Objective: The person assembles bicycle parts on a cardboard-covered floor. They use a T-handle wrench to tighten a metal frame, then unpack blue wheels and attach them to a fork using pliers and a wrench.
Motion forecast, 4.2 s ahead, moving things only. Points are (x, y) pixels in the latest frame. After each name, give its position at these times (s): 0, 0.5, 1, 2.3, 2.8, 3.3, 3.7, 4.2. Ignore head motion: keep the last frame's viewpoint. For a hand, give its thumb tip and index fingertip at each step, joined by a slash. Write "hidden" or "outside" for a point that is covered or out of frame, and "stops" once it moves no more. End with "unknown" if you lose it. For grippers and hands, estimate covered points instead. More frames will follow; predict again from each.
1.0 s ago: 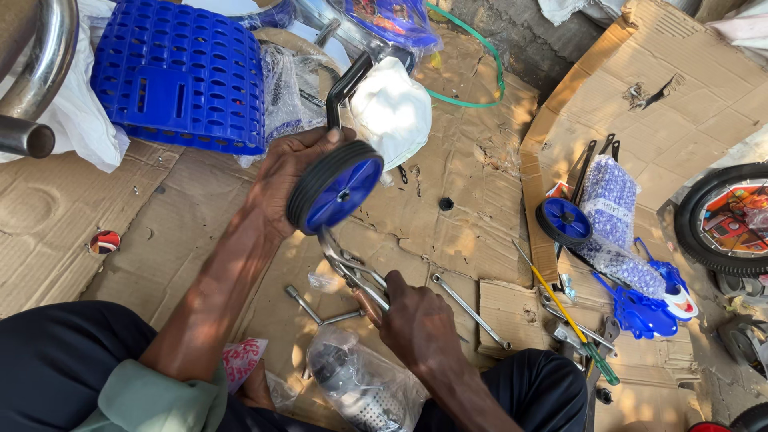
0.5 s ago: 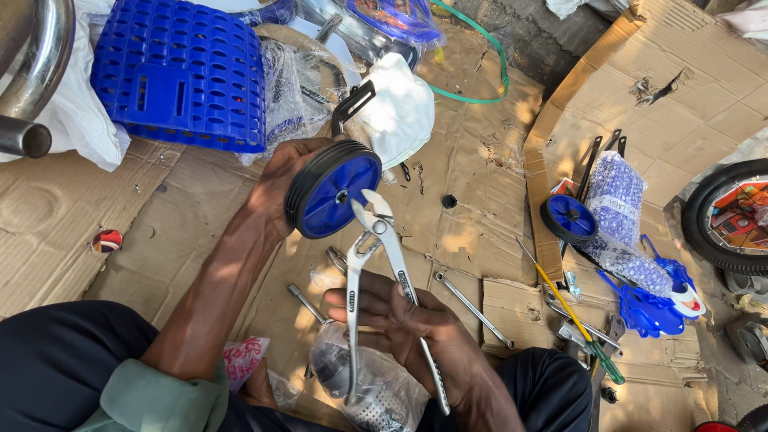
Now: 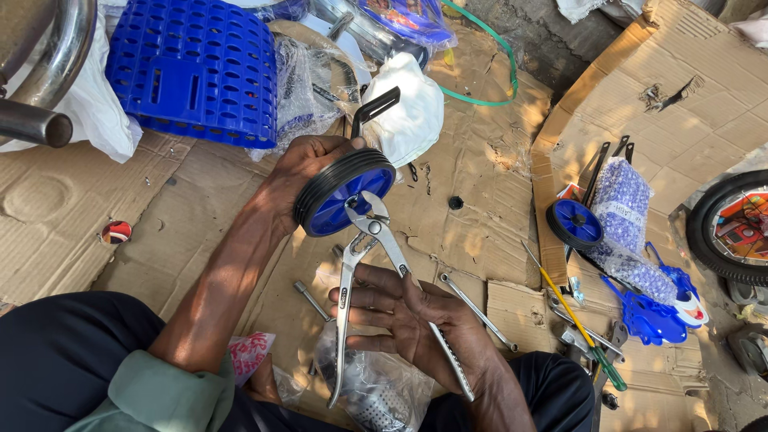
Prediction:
blue training wheel with black bracket: (346, 193) (348, 195) (346, 190) (351, 148) (377, 153) (369, 151) (375, 158) (376, 148)
silver groove-joint pliers: (378, 270) (380, 273) (374, 273) (396, 271) stops
small black hub cap: (455, 203) (455, 203) (455, 203) hidden (386, 161) (454, 156) (432, 168) hidden
left hand: (358, 141)/(373, 159) (362, 148)/(374, 163) (354, 142)/(367, 161) (346, 140)/(349, 111) (372, 173)/(372, 109) (370, 162)/(374, 129) (371, 178)/(376, 126) (373, 180)/(369, 103)
right hand: (412, 274)/(350, 275) (413, 280)/(352, 278) (372, 283)/(350, 273) (434, 210)/(434, 199) (395, 171)/(398, 151) (450, 163)/(457, 146) (424, 175)/(434, 156) (410, 177)/(418, 166)

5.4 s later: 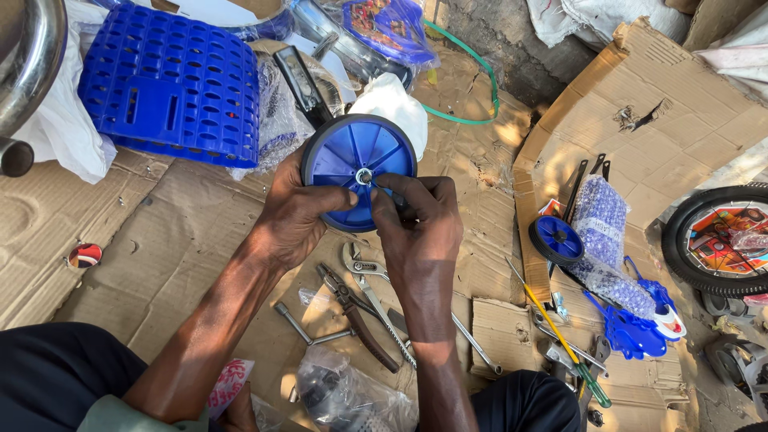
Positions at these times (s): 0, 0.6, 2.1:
small black hub cap: hidden (402, 189) (384, 183)
left hand: (351, 198)/(357, 146) (352, 195)/(352, 125) (364, 201)/(345, 104)
right hand: (378, 196)/(381, 181) (385, 207)/(400, 165) (379, 204)/(395, 179)

